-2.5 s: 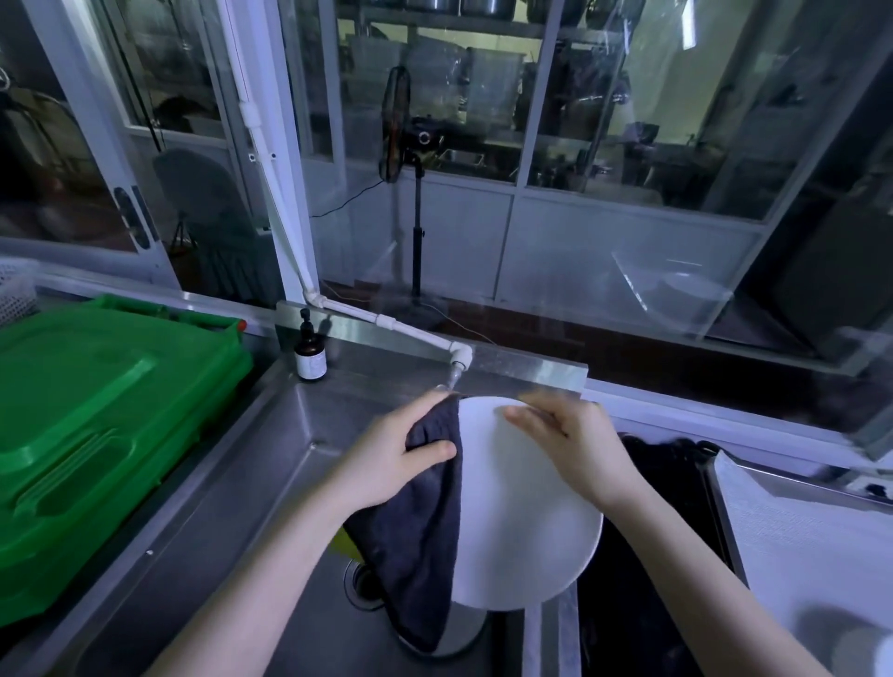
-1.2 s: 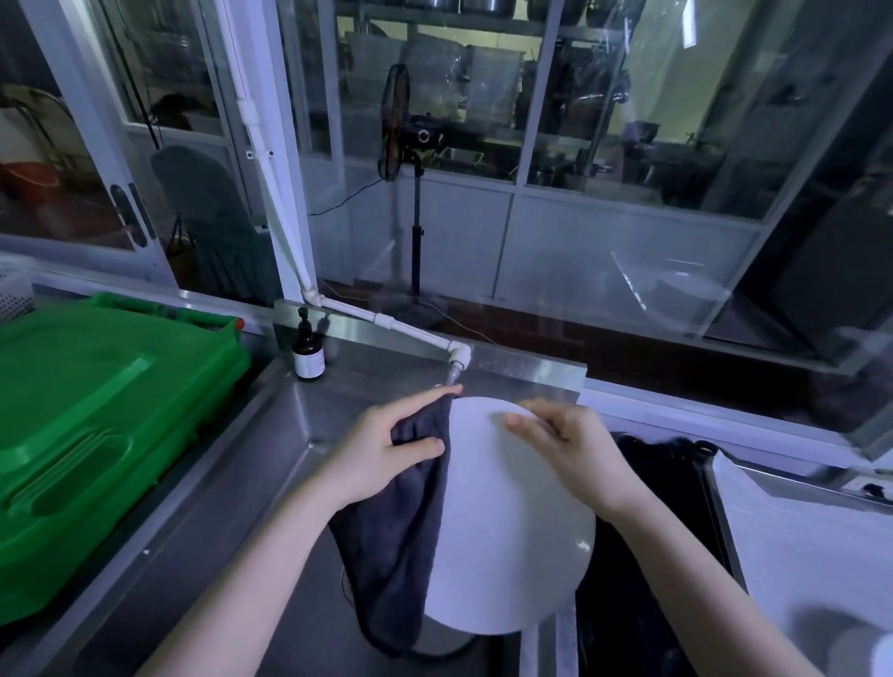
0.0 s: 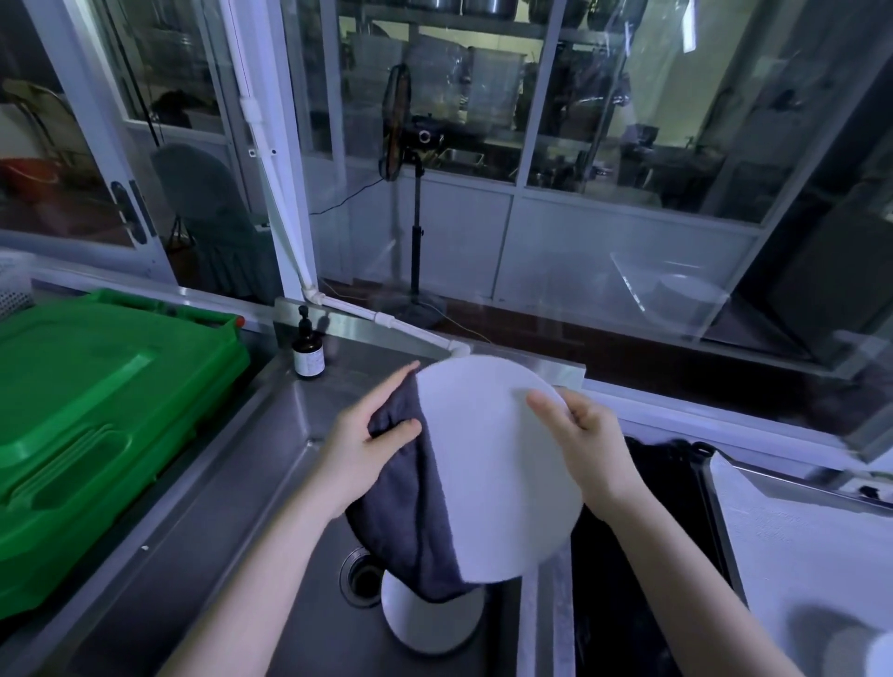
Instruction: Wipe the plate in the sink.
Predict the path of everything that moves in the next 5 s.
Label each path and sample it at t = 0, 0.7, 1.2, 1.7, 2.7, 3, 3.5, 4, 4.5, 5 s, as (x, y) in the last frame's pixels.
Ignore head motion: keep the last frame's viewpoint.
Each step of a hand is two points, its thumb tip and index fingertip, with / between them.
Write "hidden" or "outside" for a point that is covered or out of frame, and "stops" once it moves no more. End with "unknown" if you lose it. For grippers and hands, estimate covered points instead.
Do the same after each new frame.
white round plate: (477, 468) (477, 461) (481, 451) (480, 423) (484, 451) (487, 469) (479, 475) (467, 429) (451, 427) (458, 433)
gray and yellow cloth: (405, 503) (404, 497) (421, 505) (433, 526) (403, 486) (394, 504) (388, 507) (431, 512) (373, 499) (422, 479)
left hand: (418, 424)/(419, 361) (417, 417)/(413, 358) (415, 407)/(409, 353) (406, 404)/(379, 363) (423, 403)/(422, 351) (432, 409)/(439, 356) (426, 422)/(435, 369) (399, 426)/(377, 384) (380, 400)/(372, 355) (402, 386)/(381, 335)
right hand: (525, 389)/(523, 421) (528, 387)/(529, 386) (538, 388)/(531, 408) (552, 397)/(537, 408) (514, 395)/(521, 404) (505, 384)/(524, 420) (498, 406)/(497, 409) (532, 406)/(520, 408) (496, 483)/(459, 463) (467, 480)/(460, 495)

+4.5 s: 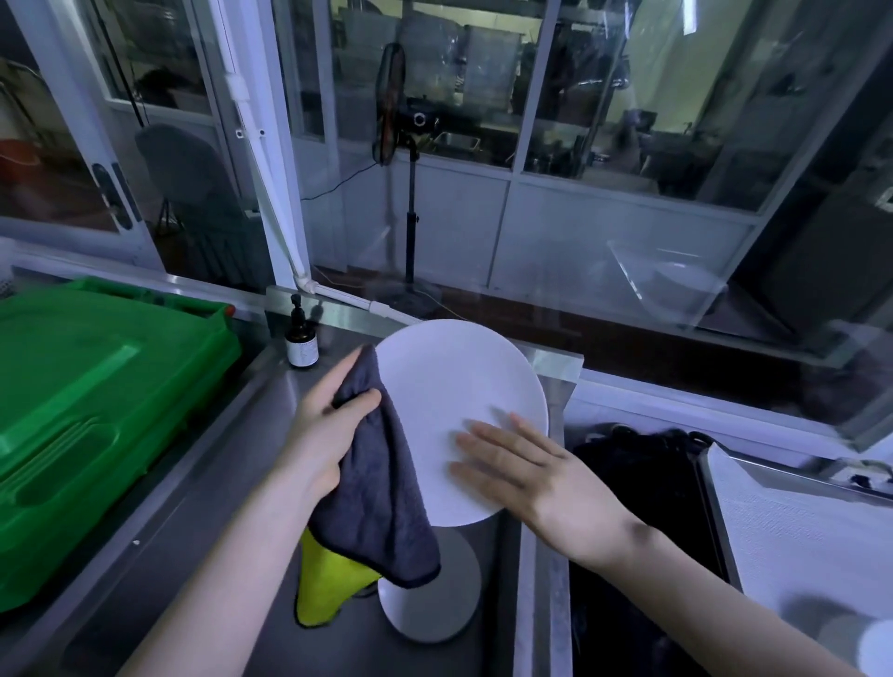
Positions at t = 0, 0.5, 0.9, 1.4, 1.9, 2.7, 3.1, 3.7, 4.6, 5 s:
white round plate: (449, 422) (457, 429) (482, 430) (489, 436) (501, 387) (497, 429) (496, 396) (497, 429) (514, 373) (518, 382)
gray and yellow cloth: (370, 496) (420, 475) (441, 447) (444, 454) (446, 472) (440, 474) (453, 450) (422, 474) (445, 467) (469, 459)
left hand: (376, 394)/(367, 348) (399, 380)/(377, 327) (479, 417)/(510, 371) (465, 403)/(499, 357) (438, 429)/(457, 382) (466, 391)/(489, 351) (492, 449)/(528, 410) (452, 375)/(477, 339) (481, 464)/(496, 416) (501, 447)/(528, 407)
right hand: (496, 479)/(458, 459) (467, 476)/(459, 494) (500, 428)/(478, 426) (502, 426)/(482, 421) (563, 384)/(528, 374) (521, 420)/(494, 412) (555, 392)/(517, 385) (554, 407)/(520, 403) (565, 366)/(534, 359) (571, 380)/(538, 373)

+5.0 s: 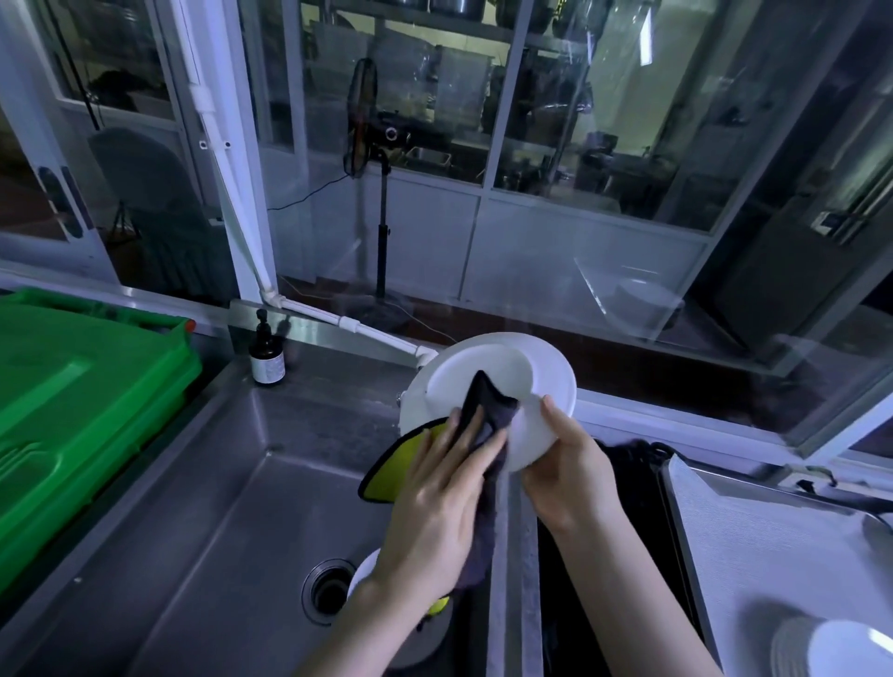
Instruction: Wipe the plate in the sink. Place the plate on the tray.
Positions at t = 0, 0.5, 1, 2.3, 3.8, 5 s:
white round plate: (488, 402) (492, 434) (479, 433) (516, 495) outside outside
gray and yellow cloth: (440, 482) (409, 451) (405, 513) (425, 603) outside (645, 662)
left hand: (471, 468)/(497, 427) (471, 440)/(505, 400) (377, 421)/(401, 381) (463, 481)/(449, 416) outside/(833, 629) (656, 568)/(658, 526)
right hand: (539, 400)/(508, 392) (541, 421)/(513, 417) (501, 442)/(499, 468) (605, 521)/(611, 489) outside (694, 643)/(695, 595)

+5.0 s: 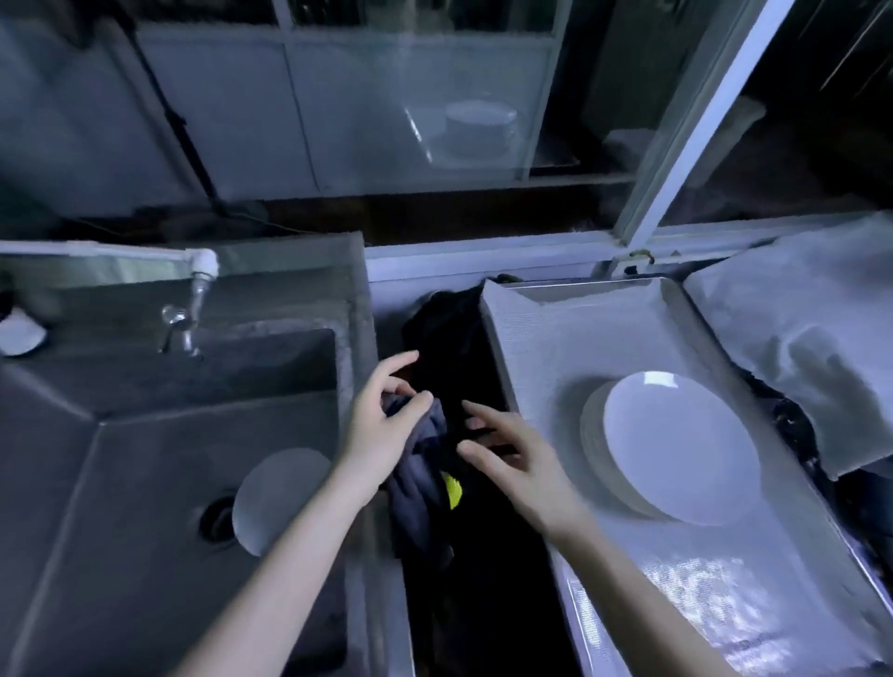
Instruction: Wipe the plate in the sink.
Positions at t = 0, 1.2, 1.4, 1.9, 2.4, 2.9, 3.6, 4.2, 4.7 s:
gray and yellow cloth: (421, 482) (179, 522) (227, 498) (258, 488) (230, 508) (144, 503) (132, 443) (189, 384) (158, 360)
white round plate: (285, 500) (285, 500) (285, 500) (293, 505) (281, 504) (245, 476) (243, 430) (222, 366) (155, 333)
left hand: (427, 396)/(424, 356) (193, 503)/(193, 484) (237, 493)/(230, 479) (259, 492)/(247, 467) (236, 502)/(229, 476) (137, 503)/(148, 470) (187, 468)/(193, 371) (209, 428)/(235, 381) (190, 392)/(216, 327)
right hand: (458, 449)/(461, 407) (266, 469)/(277, 454) (290, 478)/(304, 456) (317, 476)/(327, 468) (306, 469)/(310, 469) (280, 465)/(264, 456) (278, 441)/(271, 432) (280, 385)/(253, 374) (244, 347)/(219, 344)

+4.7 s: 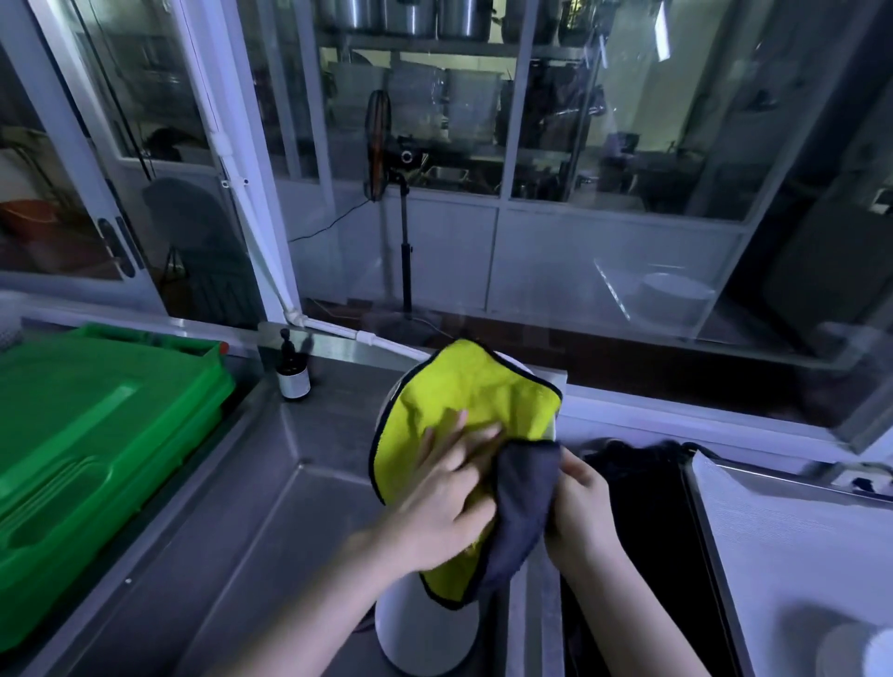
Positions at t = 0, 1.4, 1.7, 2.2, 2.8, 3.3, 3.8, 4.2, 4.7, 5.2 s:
gray and yellow cloth: (467, 454) (420, 486) (441, 488) (435, 516) (399, 516) (378, 501) (335, 496) (340, 489) (313, 493) (317, 513)
white round plate: (470, 433) (462, 454) (463, 433) (475, 432) (456, 490) (441, 444) (403, 446) (380, 478) (362, 455) (378, 461)
left hand: (491, 489)/(507, 440) (458, 424)/(455, 374) (486, 479)/(489, 421) (466, 474)/(458, 413) (438, 441)/(431, 376) (393, 418)/(383, 390) (371, 403)/(368, 383) (375, 430)/(383, 391) (328, 411)/(326, 408) (344, 405)/(344, 391)
right hand: (525, 462)/(514, 456) (506, 483)/(491, 461) (513, 465)/(498, 453) (529, 456)/(516, 432) (499, 454)/(481, 453) (493, 385)/(483, 387) (443, 388)/(434, 392) (400, 416)/(394, 418) (403, 417)/(410, 426) (433, 412)/(434, 441)

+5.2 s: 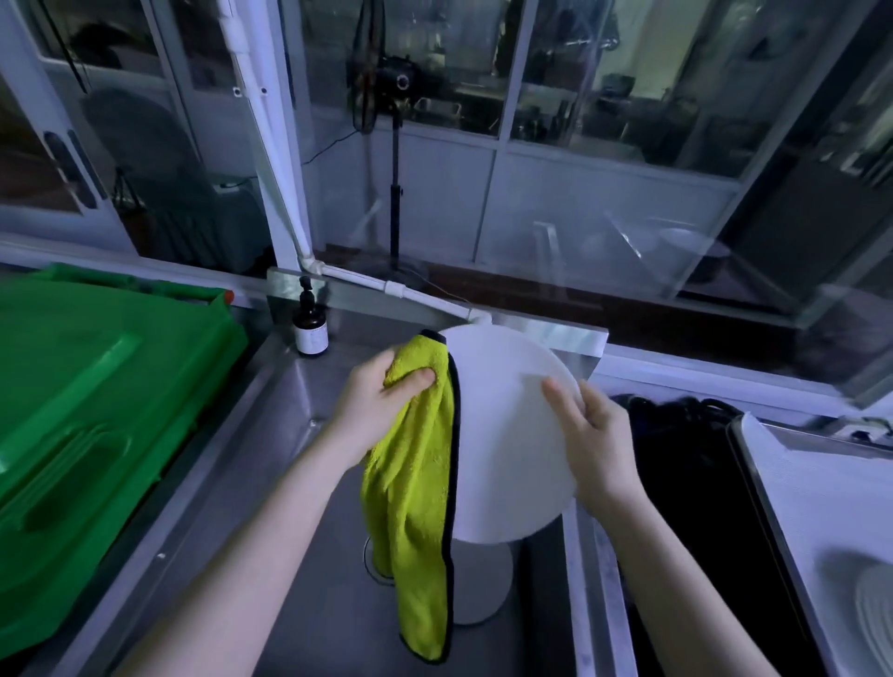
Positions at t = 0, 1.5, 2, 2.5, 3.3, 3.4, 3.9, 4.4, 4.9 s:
gray and yellow cloth: (414, 489) (403, 472) (397, 491) (384, 487) (386, 489) (383, 488) (379, 484) (370, 483) (363, 459)
white round plate: (488, 433) (478, 473) (455, 427) (463, 416) (448, 423) (454, 446) (447, 427) (457, 441) (429, 398)
left hand: (433, 369)/(432, 353) (453, 399)/(455, 373) (389, 385)/(387, 382) (393, 376)/(390, 377) (380, 386)/(381, 388) (396, 390)/(395, 386) (379, 388)/(379, 389) (393, 400)/(394, 393) (361, 373)/(362, 379)
right hand: (543, 378)/(540, 410) (473, 381)/(498, 406) (515, 388)/(510, 408) (528, 376)/(521, 411) (506, 376)/(504, 404) (486, 374)/(492, 395) (503, 386)/(498, 410) (496, 376)/(498, 406) (468, 482)/(444, 421)

